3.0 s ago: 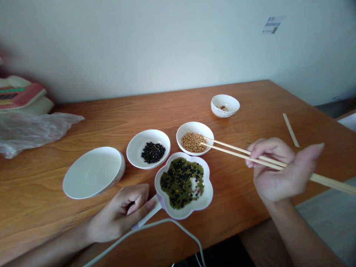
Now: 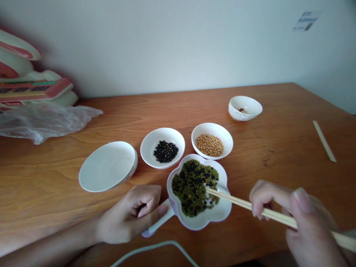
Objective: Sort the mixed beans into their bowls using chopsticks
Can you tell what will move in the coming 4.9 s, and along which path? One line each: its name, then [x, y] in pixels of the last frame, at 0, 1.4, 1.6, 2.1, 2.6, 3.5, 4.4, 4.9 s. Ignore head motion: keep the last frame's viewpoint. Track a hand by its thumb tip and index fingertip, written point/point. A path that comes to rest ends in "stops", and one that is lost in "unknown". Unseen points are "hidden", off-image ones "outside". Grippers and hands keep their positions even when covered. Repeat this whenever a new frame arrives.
pair of wooden chopsticks: [273, 214] [265, 202] [266, 201] [267, 198] [268, 200] [272, 203] [270, 201] [271, 192]
yellow soybean: hidden hidden hidden hidden hidden hidden [207, 191] [212, 182]
right hand: [296, 199]/[261, 224] [289, 183]/[255, 208] [288, 180]/[254, 207] [298, 176]/[258, 205] unknown

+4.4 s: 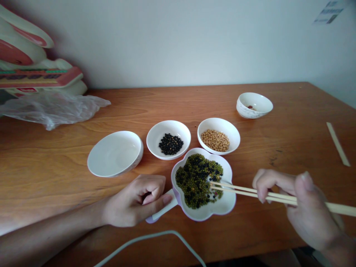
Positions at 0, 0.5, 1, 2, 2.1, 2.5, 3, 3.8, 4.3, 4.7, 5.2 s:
pair of wooden chopsticks: [278, 197] [280, 188] [286, 158] [268, 187] [268, 186] [268, 191] [268, 189] [267, 188] [276, 153] [265, 164] [264, 163]
yellow soybean: [212, 185] [217, 176] hidden hidden hidden hidden hidden hidden hidden hidden hidden
right hand: [311, 177]/[266, 203] outside/[288, 198] outside/[303, 168] [303, 164]/[251, 195] [304, 163]/[251, 193] [284, 171]/[244, 195] [297, 168]/[249, 195] [310, 164]/[253, 196] outside/[293, 166] outside/[250, 162] [322, 140]/[245, 159]

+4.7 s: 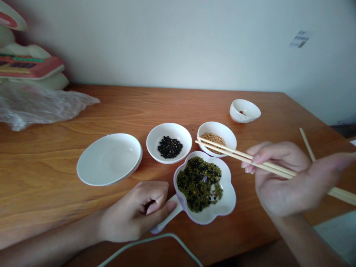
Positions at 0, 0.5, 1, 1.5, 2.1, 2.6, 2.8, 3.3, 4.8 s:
pair of wooden chopsticks: [270, 167] [268, 166] [261, 193] [259, 196] [259, 205] [254, 207] [252, 207] [251, 206] [245, 191]
right hand: [343, 148]/[256, 166] [316, 146]/[250, 162] [286, 178]/[243, 204] [274, 185]/[239, 207] [257, 191]/[235, 212] [257, 201]/[234, 215] [235, 193]/[226, 213] [235, 190]/[223, 207] [246, 169]/[220, 194]

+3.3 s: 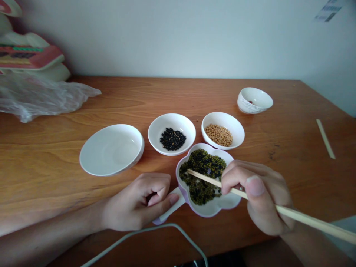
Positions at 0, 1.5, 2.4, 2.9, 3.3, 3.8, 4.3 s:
pair of wooden chopsticks: [261, 202] [253, 185] [252, 191] [252, 186] [252, 179] [253, 190] [252, 185]
right hand: [243, 183]/[228, 201] [256, 161]/[225, 187] [239, 169]/[223, 194] [240, 163]/[221, 189] [263, 149]/[228, 185] [244, 165]/[225, 193] [252, 160]/[223, 189]

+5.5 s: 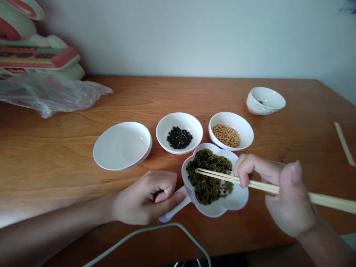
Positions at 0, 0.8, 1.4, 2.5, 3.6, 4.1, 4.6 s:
pair of wooden chopsticks: [268, 188] [266, 200] [268, 204] [267, 198] [267, 197] [301, 174] [327, 155]
yellow soybean: hidden hidden [193, 175] [193, 175] [192, 175] [223, 148] [253, 123]
right hand: [296, 168]/[249, 192] [268, 181]/[237, 199] [261, 188]/[235, 203] [278, 182]/[240, 200] [266, 173]/[236, 200] unknown

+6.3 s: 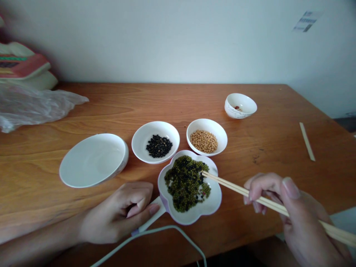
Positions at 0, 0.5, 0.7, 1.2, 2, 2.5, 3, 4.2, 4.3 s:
pair of wooden chopsticks: [270, 204] [253, 225] [255, 223] [252, 226] [255, 219] [262, 210] [253, 204] [239, 199] [238, 200]
right hand: [284, 191]/[254, 204] [243, 206]/[231, 217] [242, 204]/[232, 212] [255, 213]/[230, 219] [257, 197]/[238, 216] [263, 187]/[237, 202] [232, 178]/[219, 194] [217, 182]/[212, 191] [217, 182]/[211, 190]

